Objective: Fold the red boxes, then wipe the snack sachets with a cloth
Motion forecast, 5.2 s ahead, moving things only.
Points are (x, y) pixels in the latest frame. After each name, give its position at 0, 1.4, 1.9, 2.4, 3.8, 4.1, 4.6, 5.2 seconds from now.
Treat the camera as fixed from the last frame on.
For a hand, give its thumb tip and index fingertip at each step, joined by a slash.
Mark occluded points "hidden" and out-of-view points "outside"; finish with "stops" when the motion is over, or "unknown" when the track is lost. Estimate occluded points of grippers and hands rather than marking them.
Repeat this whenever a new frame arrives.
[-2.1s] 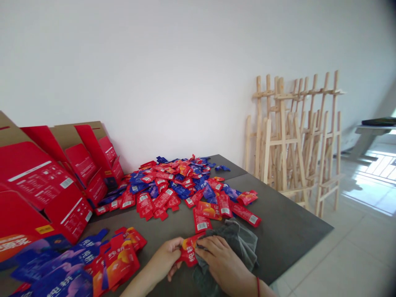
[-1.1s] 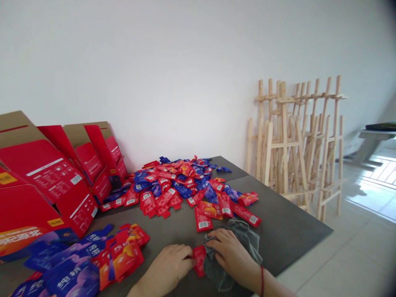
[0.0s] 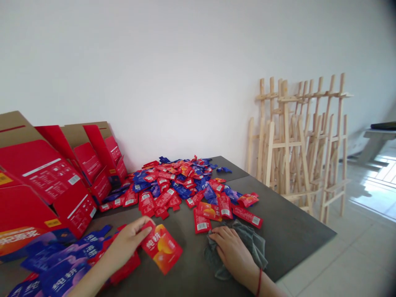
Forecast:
grey-green cloth: (238, 249) (240, 244) (240, 244) (240, 244) (239, 247) (236, 237) (222, 232) (222, 243)
red snack sachet: (161, 247) (137, 249) stops
red snack sachet: hidden hidden hidden hidden hidden hidden (175, 261) (188, 249)
blue snack sachet: hidden hidden hidden hidden hidden hidden (189, 220) (168, 223)
heap of red and blue sachets: (181, 185) hidden hidden (187, 186) (189, 191) (192, 190) (191, 191) (189, 188)
right hand: (219, 245)/(207, 239) (219, 248)/(207, 239) (213, 249)/(207, 241) (216, 245)/(206, 240) (214, 249)/(208, 229) (209, 238)/(205, 222) (218, 222)/(209, 215) (207, 253)/(194, 233)

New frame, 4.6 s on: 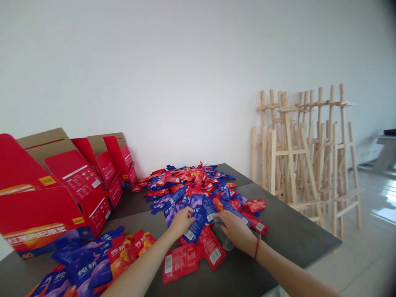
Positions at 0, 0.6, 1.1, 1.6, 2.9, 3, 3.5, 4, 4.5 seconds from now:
grey-green cloth: (225, 234) (226, 246) (207, 221) (226, 257) (238, 266) (245, 269) (242, 265) (229, 270) (240, 268)
red snack sachet: (181, 262) (193, 252) (189, 231) (198, 250) (200, 266) (204, 263) (203, 269) (195, 269) (201, 269)
blue snack sachet: (195, 224) (176, 225) stops
left hand: (192, 218)/(194, 212) (197, 266)/(197, 238) (193, 239)/(192, 225) (197, 243)/(199, 242) (189, 268)/(196, 245) (189, 268)/(196, 246) (190, 267)/(199, 254) (190, 265)/(197, 252) (186, 269)/(192, 267)
right hand: (222, 225)/(213, 218) (212, 255)/(199, 236) (210, 216)/(199, 205) (225, 261)/(204, 245) (219, 274)/(207, 253) (229, 268)/(217, 249) (226, 263)/(214, 240) (215, 290)/(197, 262) (232, 281)/(213, 255)

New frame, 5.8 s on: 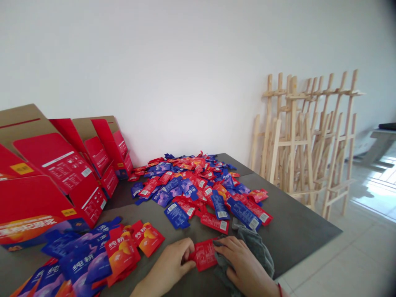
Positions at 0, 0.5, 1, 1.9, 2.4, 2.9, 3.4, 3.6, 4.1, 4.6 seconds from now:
grey-green cloth: (245, 259) (234, 255) (248, 257) (238, 256) (248, 257) (231, 257) (245, 255) stops
red snack sachet: (205, 254) (196, 251) (205, 252) (205, 248) (205, 250) (194, 255) (194, 253) (156, 252) (141, 228) (128, 253)
left hand: (191, 265)/(192, 259) (190, 266)/(191, 262) (192, 267)/(191, 257) (191, 264)/(189, 257) (190, 266)/(188, 256) (189, 264)/(193, 255) (175, 249)/(177, 244) (144, 234)/(147, 232) (159, 241)/(160, 227) (174, 230)/(173, 221)
right hand: (234, 272)/(212, 251) (208, 278)/(195, 256) (229, 263)/(215, 241) (216, 289)/(198, 273) (239, 272)/(218, 258) (218, 268)/(198, 246) (233, 261)/(215, 244) stops

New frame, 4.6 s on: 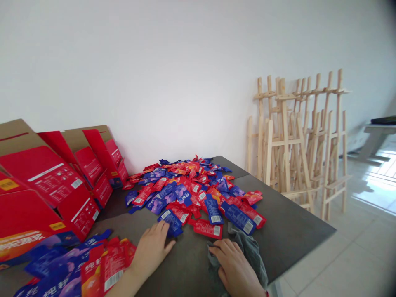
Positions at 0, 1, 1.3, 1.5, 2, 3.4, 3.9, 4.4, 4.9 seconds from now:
grey-green cloth: (239, 260) (230, 262) (246, 263) (238, 262) (241, 263) (243, 261) (241, 264) stops
blue snack sachet: (171, 224) (190, 270) (198, 263) (194, 254) (194, 256) (196, 259) (191, 255) (183, 255) (136, 253)
left hand: (167, 239)/(167, 229) (185, 268)/(178, 273) (182, 258)/(175, 267) (180, 253)/(173, 264) (181, 260)/(174, 267) (181, 261)/(175, 269) (180, 255)/(173, 263) (164, 261)/(161, 265) (126, 242)/(139, 234)
right hand: (225, 269)/(207, 251) (205, 278)/(192, 261) (233, 266)/(216, 249) (219, 272)/(203, 251) (221, 269)/(206, 253) (228, 262)/(213, 247) (224, 272)/(206, 253) (221, 279)/(205, 259) (221, 280)/(204, 260)

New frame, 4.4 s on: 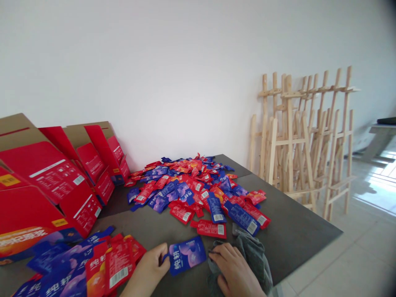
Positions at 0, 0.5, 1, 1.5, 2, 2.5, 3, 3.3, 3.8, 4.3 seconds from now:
grey-green cloth: (243, 264) (243, 262) (243, 260) (243, 259) (242, 260) (248, 257) (240, 256) (238, 258) (245, 260) (230, 260)
blue snack sachet: (187, 255) (139, 251) (121, 245) (114, 251) stops
red snack sachet: (181, 212) (181, 212) (181, 212) (184, 213) (184, 253) (200, 260) (199, 257) (199, 264) (202, 260) (191, 264)
left hand: (167, 259)/(163, 264) (128, 240)/(142, 232) (144, 255)/(147, 247) (171, 217)/(180, 210) (178, 243)/(183, 246) (187, 252)/(191, 247) (183, 273)/(183, 262) (188, 272)/(190, 265) (187, 266)/(190, 260) (186, 261)/(191, 258)
right hand: (225, 279)/(208, 258) (225, 280)/(207, 259) (224, 280)/(207, 259) (223, 278)/(207, 257) (224, 278)/(206, 256) (234, 249)/(222, 230) (224, 247)/(213, 230) (219, 253)/(206, 239) (230, 257)/(215, 241) (211, 275)/(191, 258)

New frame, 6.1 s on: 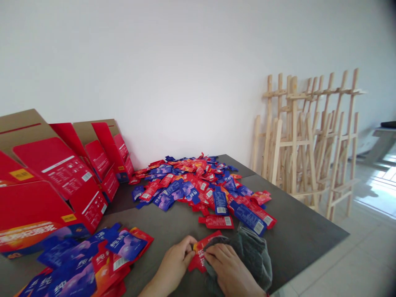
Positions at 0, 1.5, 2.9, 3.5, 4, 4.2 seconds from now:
grey-green cloth: (243, 259) (252, 258) (251, 252) (251, 254) (234, 256) (232, 249)
red snack sachet: (204, 252) (157, 259) (150, 251) stops
heap of red and blue sachets: (197, 185) (197, 185) (199, 183) (204, 187) (205, 190) (206, 190)
left hand: (193, 254)/(198, 250) (158, 239)/(162, 230) (174, 192)/(167, 189) (197, 218)/(191, 205) (177, 226)/(191, 216) (172, 225)/(180, 220)
right hand: (225, 274)/(203, 257) (235, 254)/(220, 237) (235, 257)/(218, 239) (234, 254)/(218, 238) (202, 280)/(191, 270) (206, 254)/(197, 244)

